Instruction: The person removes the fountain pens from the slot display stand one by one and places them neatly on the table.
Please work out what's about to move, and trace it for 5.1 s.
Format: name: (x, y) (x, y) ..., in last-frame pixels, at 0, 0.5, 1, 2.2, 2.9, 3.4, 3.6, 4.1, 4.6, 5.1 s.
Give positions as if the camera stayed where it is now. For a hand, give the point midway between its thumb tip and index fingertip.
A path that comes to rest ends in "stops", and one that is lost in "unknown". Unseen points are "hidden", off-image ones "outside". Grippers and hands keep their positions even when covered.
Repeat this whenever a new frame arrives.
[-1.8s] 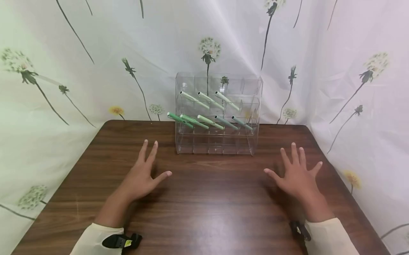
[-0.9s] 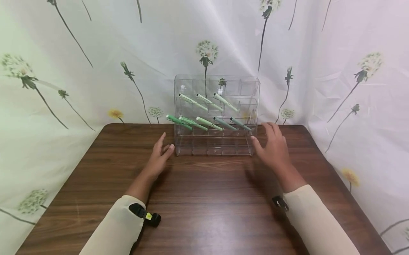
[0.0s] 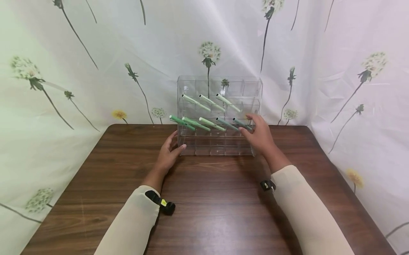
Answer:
gray-green fountain pen: (243, 125) (243, 125) (243, 125) (241, 116) (245, 110) (241, 124) (241, 130) (240, 147) (243, 156) (246, 167)
right hand: (234, 122) (232, 124) (231, 125) (231, 117) (235, 113) (233, 116) (234, 115) (231, 133) (234, 143) (237, 155)

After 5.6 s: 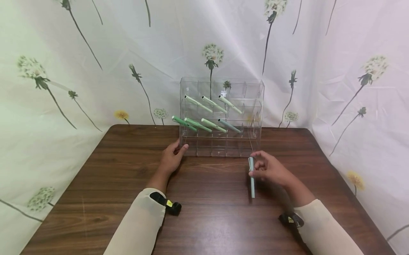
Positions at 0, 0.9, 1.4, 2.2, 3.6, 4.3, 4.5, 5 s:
right hand: (241, 165) (242, 169) (241, 170) (241, 171) (243, 152) (232, 132) (229, 127) (221, 124)

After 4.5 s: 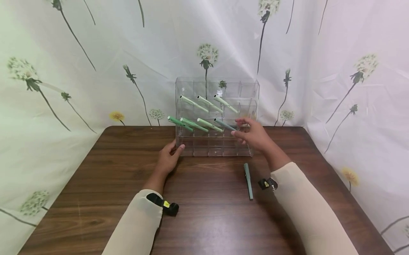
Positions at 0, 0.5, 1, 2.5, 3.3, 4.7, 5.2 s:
gray-green fountain pen: (225, 125) (225, 125) (224, 125) (224, 118) (229, 110) (227, 143) (229, 152)
right hand: (225, 127) (217, 124) (214, 126) (215, 119) (218, 112) (219, 127) (220, 138)

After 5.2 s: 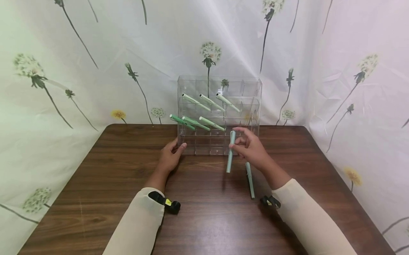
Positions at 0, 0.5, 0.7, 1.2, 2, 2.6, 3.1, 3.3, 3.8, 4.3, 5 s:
gray-green fountain pen: (231, 152) (236, 162) (239, 167) (242, 170) (244, 173) (245, 176) stops
right hand: (222, 137) (227, 148) (229, 152) (233, 156) (235, 160) (234, 163) stops

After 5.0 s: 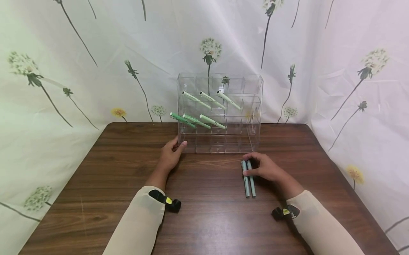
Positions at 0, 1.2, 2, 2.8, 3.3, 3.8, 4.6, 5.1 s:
right hand: (235, 165) (234, 158) (224, 143) (208, 125) (204, 122) (202, 122) stops

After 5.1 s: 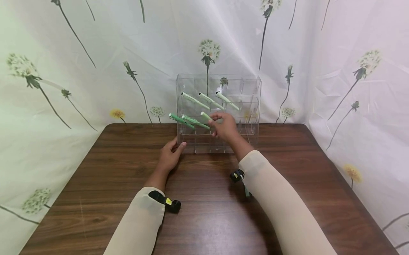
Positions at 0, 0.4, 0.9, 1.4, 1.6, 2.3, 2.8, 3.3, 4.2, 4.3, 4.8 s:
light green fountain pen: (212, 120) (212, 116) (216, 109) (217, 106) (215, 110) (218, 134) (223, 144) (229, 152) (237, 164) (238, 165) (239, 168)
right hand: (200, 120) (202, 115) (206, 108) (207, 107) (206, 112) (208, 121) (213, 128) (220, 136) (228, 151) (228, 152) (230, 156)

